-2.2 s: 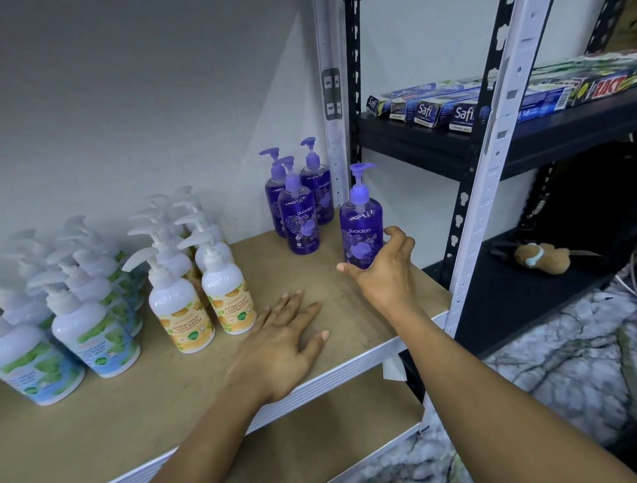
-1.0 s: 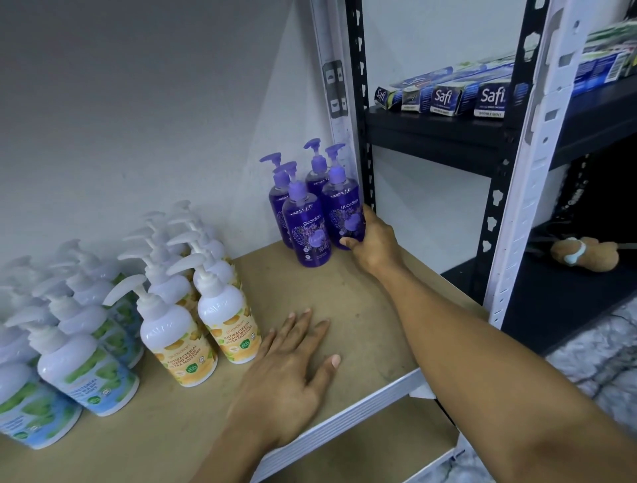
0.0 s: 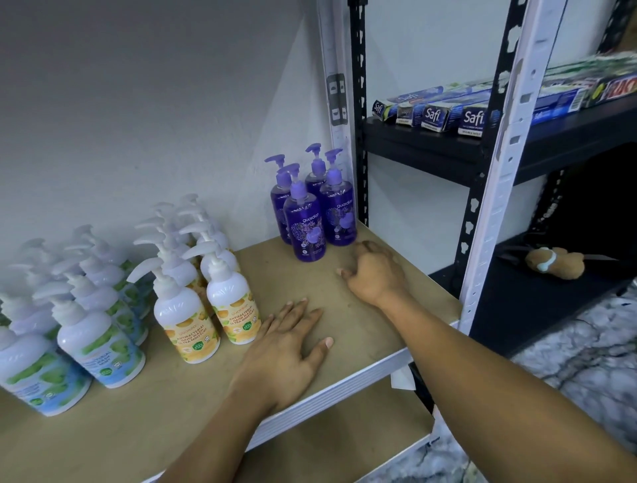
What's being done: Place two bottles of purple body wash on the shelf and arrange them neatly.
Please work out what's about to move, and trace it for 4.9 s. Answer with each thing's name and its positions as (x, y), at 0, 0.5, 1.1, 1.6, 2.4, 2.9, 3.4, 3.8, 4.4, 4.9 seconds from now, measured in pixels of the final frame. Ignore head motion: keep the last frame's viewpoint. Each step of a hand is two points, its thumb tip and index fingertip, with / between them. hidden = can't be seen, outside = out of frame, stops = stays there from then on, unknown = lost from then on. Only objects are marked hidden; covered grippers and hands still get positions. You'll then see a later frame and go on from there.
purple body wash pump bottle: hidden hidden outside outside outside outside (346, 335) (297, 294) (319, 269) (315, 270)
purple body wash pump bottle: hidden hidden outside outside outside outside (448, 337) (389, 278) (383, 258) (386, 252)
left hand: (327, 336)/(321, 301) (324, 353)/(316, 319) outside outside outside (545, 480)/(556, 479) (332, 220)/(344, 218) (284, 214)/(306, 208) (293, 217)/(312, 182) (282, 373)/(286, 339)
right hand: (340, 269)/(354, 247) (386, 363)/(388, 317) outside outside outside outside (425, 215)/(450, 213) (379, 204)/(369, 206) (377, 205)/(359, 178) (323, 299)/(338, 254)

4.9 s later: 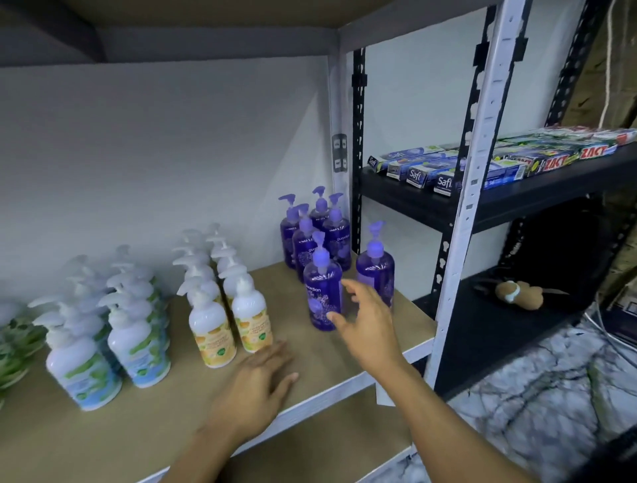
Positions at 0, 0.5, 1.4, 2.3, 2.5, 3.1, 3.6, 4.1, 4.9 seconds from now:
purple body wash pump bottle: (322, 292) (323, 287) (318, 269) stops
purple body wash pump bottle: (375, 275) (375, 275) (375, 275) (375, 275) (375, 275) (375, 275) (375, 275) (375, 275) (355, 261)
left hand: (295, 373)/(295, 349) (263, 401)/(272, 369) (218, 410)/(224, 386) (211, 410)/(213, 377) (210, 411)/(212, 377) (211, 410)/(212, 378) (214, 407)/(211, 376) (219, 404)/(212, 368) (222, 399)/(212, 366)
right hand: (328, 315)/(341, 280) (310, 321)/(338, 292) (300, 297)/(339, 271) (309, 293)/(332, 271) (310, 292)/(334, 268) (313, 293)/(336, 267) (320, 320)/(335, 290) (377, 306)/(398, 272) (354, 284)/(361, 254)

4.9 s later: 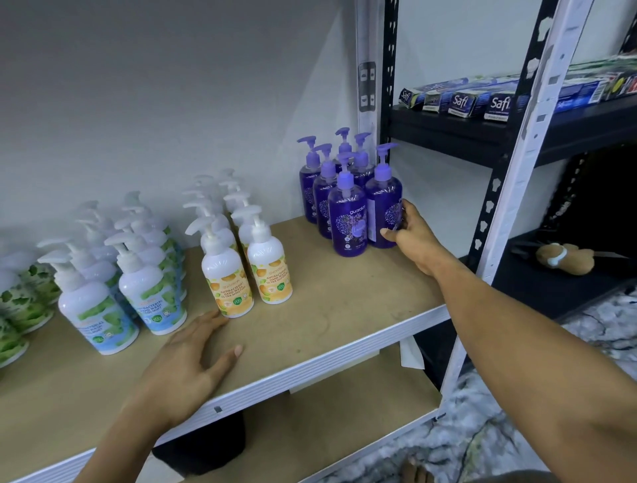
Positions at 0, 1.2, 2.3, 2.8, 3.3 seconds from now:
right hand: (382, 234)/(391, 202) (379, 231)/(393, 204) (340, 243)/(366, 222) (376, 230)/(398, 198) (369, 256)/(386, 241)

